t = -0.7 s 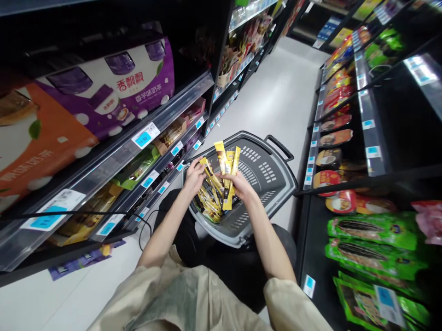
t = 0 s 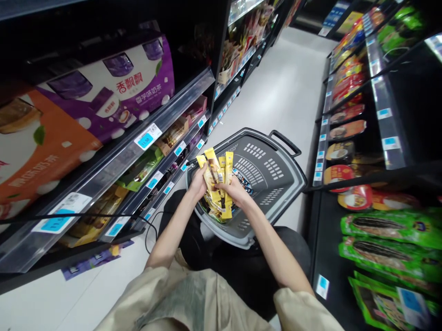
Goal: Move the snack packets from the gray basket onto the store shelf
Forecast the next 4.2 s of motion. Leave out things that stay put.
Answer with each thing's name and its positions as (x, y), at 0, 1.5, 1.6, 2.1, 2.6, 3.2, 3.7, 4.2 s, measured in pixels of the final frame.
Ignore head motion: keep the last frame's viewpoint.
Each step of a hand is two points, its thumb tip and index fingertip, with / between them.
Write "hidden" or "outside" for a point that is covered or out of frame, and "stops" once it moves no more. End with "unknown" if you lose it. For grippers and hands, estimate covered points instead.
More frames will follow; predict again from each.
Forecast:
bunch of yellow stick packets: (218, 179) (225, 178) (224, 179) (233, 171) (224, 166) (210, 171) (217, 171) (230, 166)
left hand: (210, 160)/(216, 161) (228, 177)/(221, 176) (229, 182)/(221, 177) (226, 178)/(220, 175) unknown
right hand: (212, 185)/(214, 179) (224, 166)/(228, 167) (222, 169)/(224, 166) (237, 160)/(239, 161) (242, 163)/(248, 162) (207, 187)/(212, 180) (221, 163)/(218, 164) (231, 158)/(233, 159)

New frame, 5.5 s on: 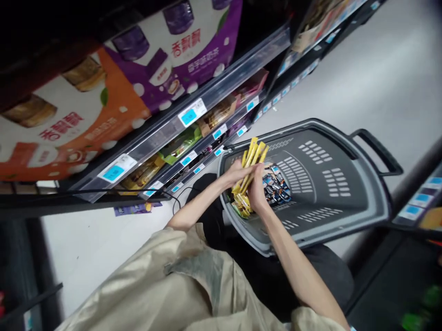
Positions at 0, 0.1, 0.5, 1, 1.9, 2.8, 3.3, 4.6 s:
bunch of yellow stick packets: (251, 164) (252, 162) (243, 158) (222, 165) (186, 154) (147, 170) (151, 165) (141, 172)
left hand: (265, 166)/(260, 161) (264, 166)/(260, 160) (254, 159)/(251, 157) unknown

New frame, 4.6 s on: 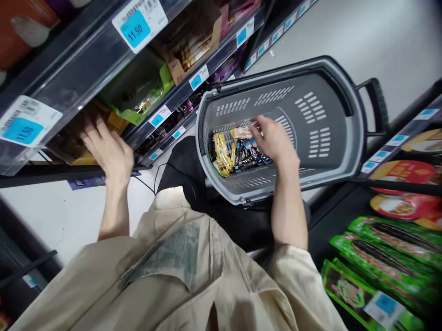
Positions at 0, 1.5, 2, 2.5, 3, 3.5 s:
bunch of black and blue stick packets: hidden hidden hidden (248, 139) (269, 136) (265, 111)
left hand: (122, 134)/(106, 116) (228, 148)/(231, 148) (229, 149)/(230, 148) (227, 148)/(230, 147) (233, 135)/(245, 130) (230, 129)/(235, 124)

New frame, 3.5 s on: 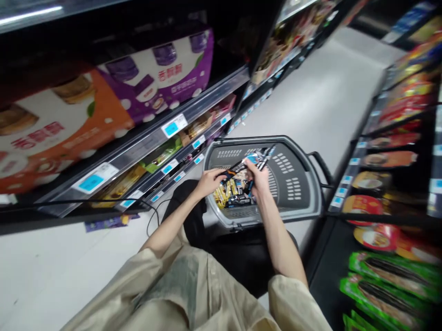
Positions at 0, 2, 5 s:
bunch of black and blue stick packets: (245, 165) (217, 184) hidden
right hand: (244, 162)/(251, 167) (209, 190)/(215, 194) (243, 186)/(244, 181)

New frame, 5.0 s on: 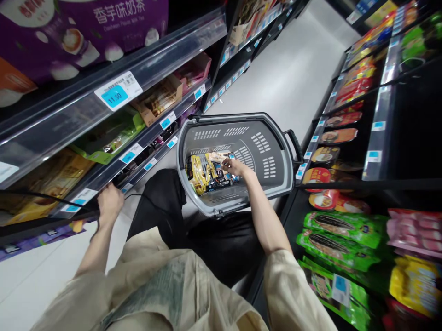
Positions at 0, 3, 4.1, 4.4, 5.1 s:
bunch of yellow stick packets: (201, 173) hidden (218, 141) (208, 140) (186, 163)
left hand: (121, 187)/(117, 183) (199, 208)/(197, 208) (198, 153)/(202, 149) (195, 146)/(202, 145) (199, 151)/(198, 147)

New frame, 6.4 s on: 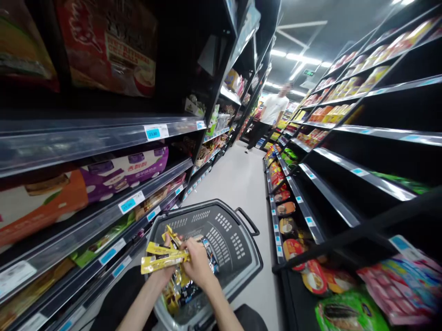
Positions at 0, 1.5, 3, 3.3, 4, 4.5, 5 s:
bunch of yellow stick packets: (168, 256) (176, 237) (175, 262) (180, 254) (179, 257) (178, 256) (185, 240)
right hand: (187, 260)/(181, 254) (187, 241)/(193, 237) (163, 263)/(172, 254) (177, 248)/(184, 250) (176, 252)/(177, 249) (172, 251)/(178, 247) (176, 246)/(177, 243)

